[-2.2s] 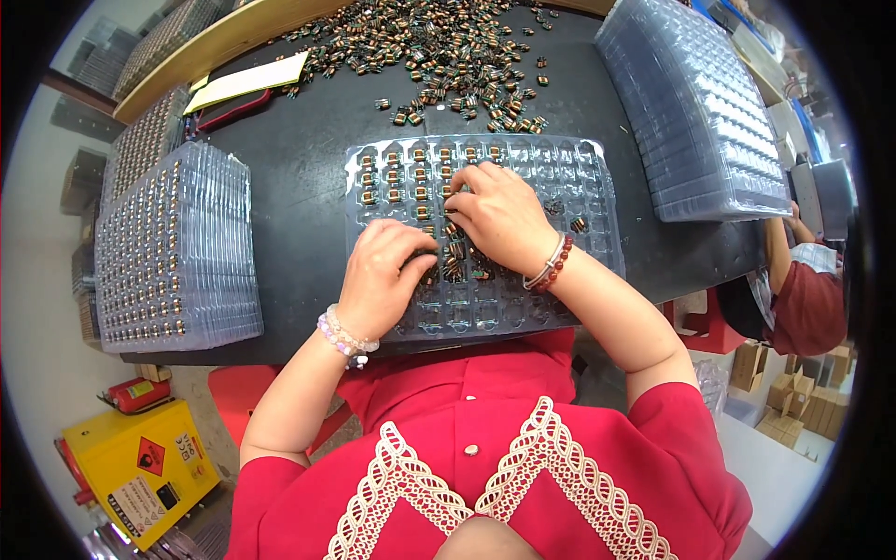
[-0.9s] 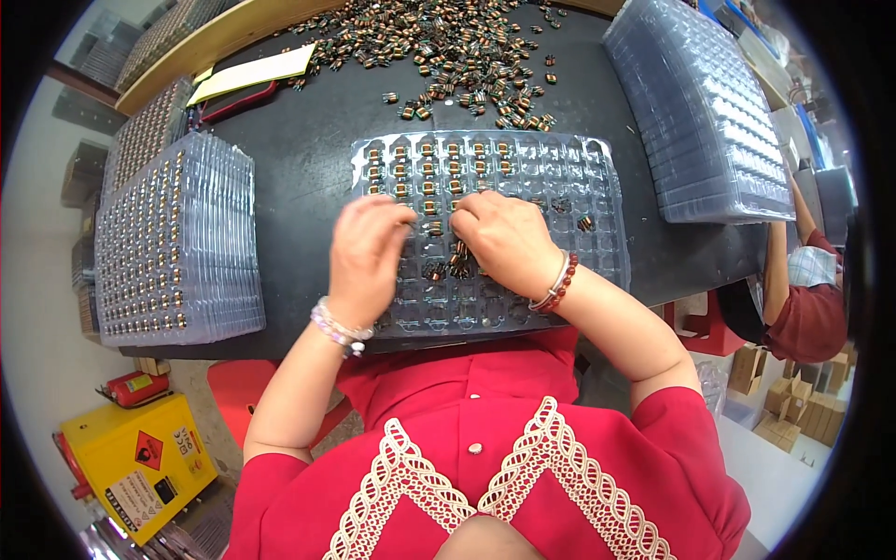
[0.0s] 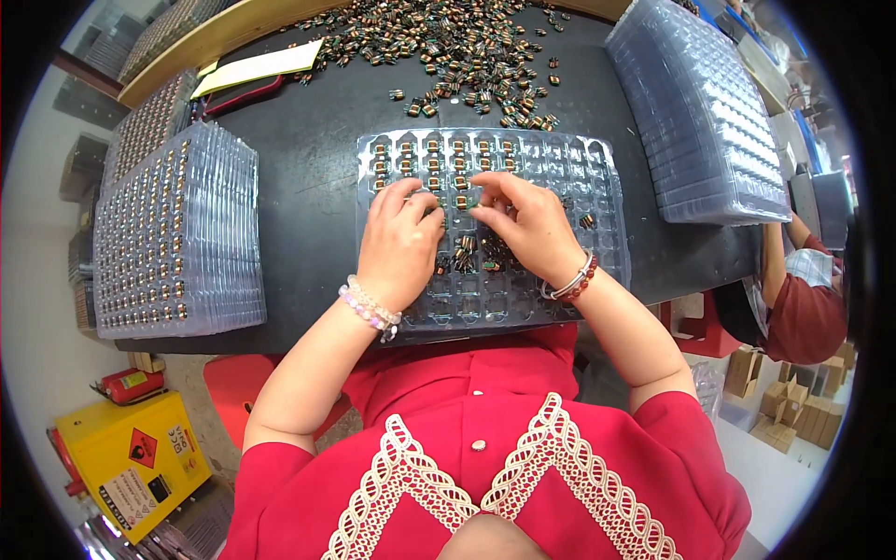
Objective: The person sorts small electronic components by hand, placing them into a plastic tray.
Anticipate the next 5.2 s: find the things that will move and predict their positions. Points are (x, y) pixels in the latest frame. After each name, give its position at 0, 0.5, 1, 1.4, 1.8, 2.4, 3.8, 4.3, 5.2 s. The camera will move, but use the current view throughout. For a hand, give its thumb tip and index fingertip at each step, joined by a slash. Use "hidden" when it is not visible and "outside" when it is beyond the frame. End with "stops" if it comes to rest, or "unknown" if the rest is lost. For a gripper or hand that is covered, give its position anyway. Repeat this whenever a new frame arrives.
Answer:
left hand: (437, 229)/(441, 214) (419, 210)/(433, 194) (444, 216)/(437, 212) (440, 216)/(431, 209) (459, 282)/(460, 264) (396, 227)/(383, 208) (391, 244)/(389, 223) (386, 242)/(386, 229) (381, 266)/(368, 230)
right hand: (479, 210)/(475, 188) (473, 240)/(473, 229) (492, 244)/(488, 224) (495, 244)/(507, 243) (492, 240)/(491, 225) (477, 199)/(466, 180) (424, 233)/(430, 224) (453, 228)/(440, 213) (619, 224)/(623, 202)

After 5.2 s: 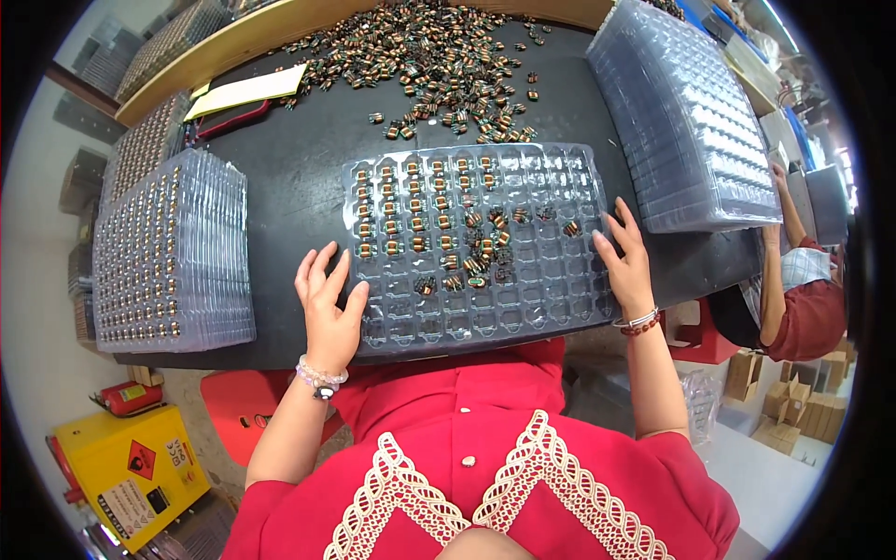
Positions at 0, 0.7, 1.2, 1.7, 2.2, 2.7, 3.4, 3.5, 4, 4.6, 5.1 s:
clear plastic compartment tray: (479, 245) (493, 232) (472, 250) (475, 253) (483, 242) (484, 150) (449, 51) (447, 46) (369, 29) (844, 268) (472, 288)
left hand: (363, 289)/(349, 254) (346, 276)/(331, 238) (340, 278)/(326, 242) (333, 253)/(327, 225) (306, 228)/(326, 217) (256, 122)/(305, 142) (290, 52)/(318, 84) (295, 43)/(321, 79) outside unknown
right hand: (599, 238)/(604, 216) (592, 243)/(604, 213) (677, 236)/(702, 205) (583, 261)/(597, 226) (609, 247)/(610, 200) (660, 96)/(599, 129) outside/(566, 49) outside/(565, 49) (611, 102)/(566, 90) unknown

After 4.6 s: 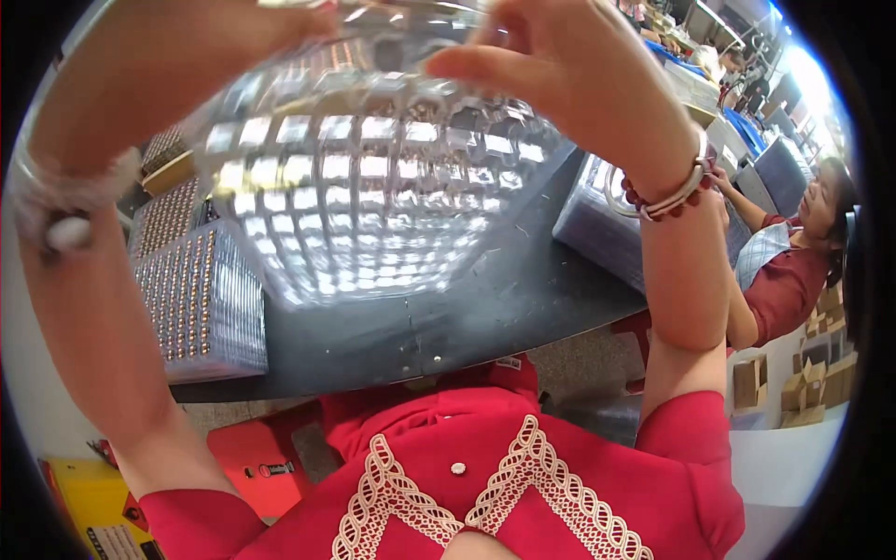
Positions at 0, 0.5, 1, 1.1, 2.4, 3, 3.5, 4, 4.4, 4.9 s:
clear plastic compartment tray: (371, 175) (445, 326) (447, 321) (446, 322) (458, 318) stops
small copper coil component: hidden hidden hidden hidden (359, 233) (367, 270) hidden hidden hidden hidden
small copper coil component: hidden hidden hidden hidden (395, 217) (422, 221) (430, 224) (434, 223) (430, 220) (420, 228)
left hand: (285, 82)/outside (385, 349)/(388, 309) (393, 322)/(390, 287) (387, 318)/(383, 283) (360, 242)/(361, 226) (360, 273)/(360, 265) (374, 276)/(373, 268) (380, 267)/(378, 266) (371, 265)/(370, 263) (389, 220)/(383, 214)
right hand: (444, 57)/outside (526, 295)/(535, 258) (459, 261)/(450, 234) (455, 255)/(449, 236) (402, 226)/(400, 215) (425, 225)/(422, 217) (436, 224)/(433, 219) (441, 222)/(437, 217) (437, 221)/(433, 215) (424, 231)/(424, 227)

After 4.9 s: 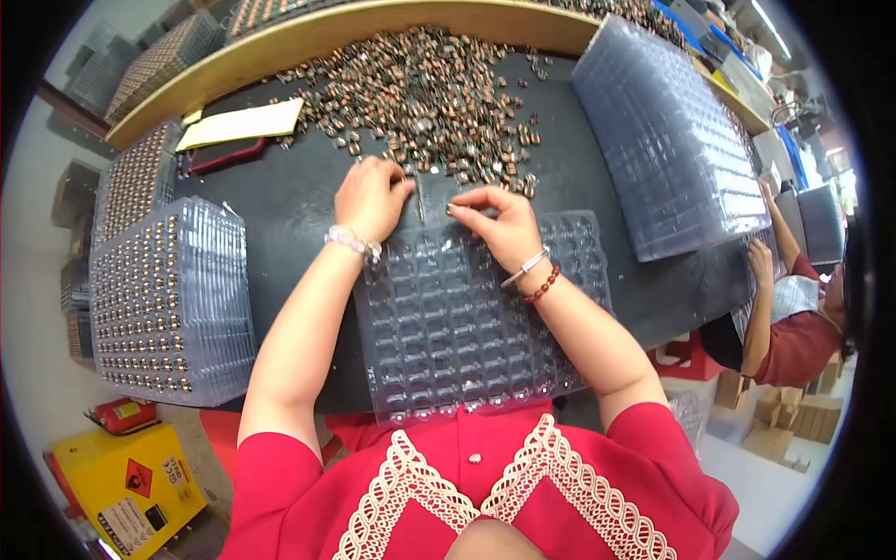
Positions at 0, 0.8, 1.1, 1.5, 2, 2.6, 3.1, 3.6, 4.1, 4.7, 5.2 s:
small copper coil component: (409, 174) (400, 255) stops
small copper coil component: (451, 209) (423, 250) stops
left hand: (405, 184)/(396, 175) (396, 257)/(399, 251) (377, 181)/(375, 174) (389, 181)/(396, 168) (428, 256)/(432, 250) (420, 254)/(425, 246) (404, 238)/(410, 225) (382, 182)/(391, 155) (374, 182)/(374, 170) (380, 206)/(381, 192) (373, 205)/(379, 191)
right hand: (453, 210)/(454, 202) (506, 195)/(506, 168) (498, 196)/(500, 180) (499, 194)/(500, 186) (459, 249)/(466, 243) (459, 271)/(459, 267) (450, 267)/(450, 265) (450, 283)/(437, 253) (444, 187)/(442, 167) (439, 191)/(438, 186) (507, 200)/(502, 197)

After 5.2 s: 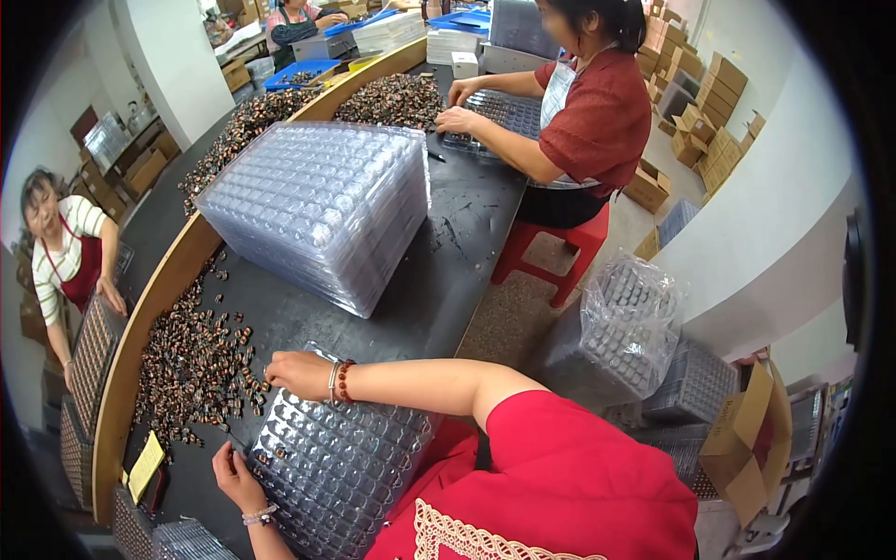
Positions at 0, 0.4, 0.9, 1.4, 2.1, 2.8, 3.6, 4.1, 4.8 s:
small copper coil component: hidden hidden (257, 402) (253, 436) (247, 455) stops
small copper coil component: hidden hidden hidden hidden hidden (261, 398) (289, 387) (287, 404) (289, 405)
left hand: (233, 454)/(228, 443) (223, 458)/(217, 448) (242, 456)/(236, 448) (277, 430)/(270, 426) (263, 409)/(254, 405) (272, 443)/(265, 439) (288, 424)/(281, 420) (278, 404)/(274, 406) (296, 445)/(291, 442)
right hand: (273, 383)/(273, 381) (261, 381)/(259, 382) (285, 391)/(277, 385) (296, 410)/(289, 404) (265, 397)/(256, 392) (269, 394)/(269, 386) (301, 381)/(303, 375) (297, 394)/(297, 388) (281, 359)/(273, 356)

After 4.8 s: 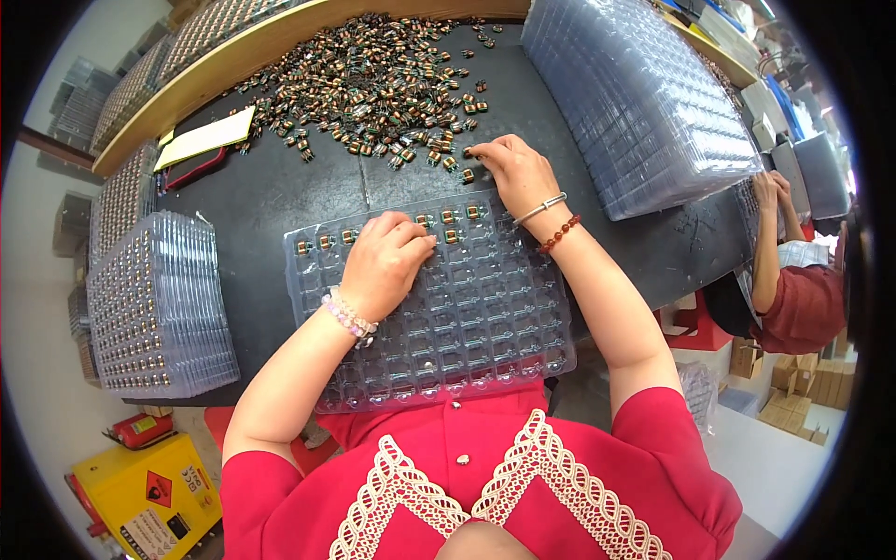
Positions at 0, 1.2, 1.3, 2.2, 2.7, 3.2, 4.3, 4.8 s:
small copper coil component: hidden (438, 225) (438, 225) (455, 241) (461, 251) (472, 248) hidden hidden
small copper coil component: hidden hidden hidden hidden (312, 212) (318, 250) (329, 263) (329, 263)
small copper coil component: hidden hidden hidden hidden hidden (472, 170) (413, 223) (379, 238)
left hand: (427, 250)/(427, 243) (367, 262)/(366, 255) (365, 252)/(364, 244) (366, 169)/(361, 161) (313, 221)/(311, 205) (312, 260)/(310, 245) (315, 240)/(317, 228) (320, 175)/(317, 159)
right hand: (487, 162)/(481, 151) (443, 234)/(435, 220) (445, 234)/(437, 220) (461, 248)/(462, 239) (462, 260)/(465, 246) (474, 179)/(476, 161) (421, 223)/(412, 208) (383, 243)/(385, 234)

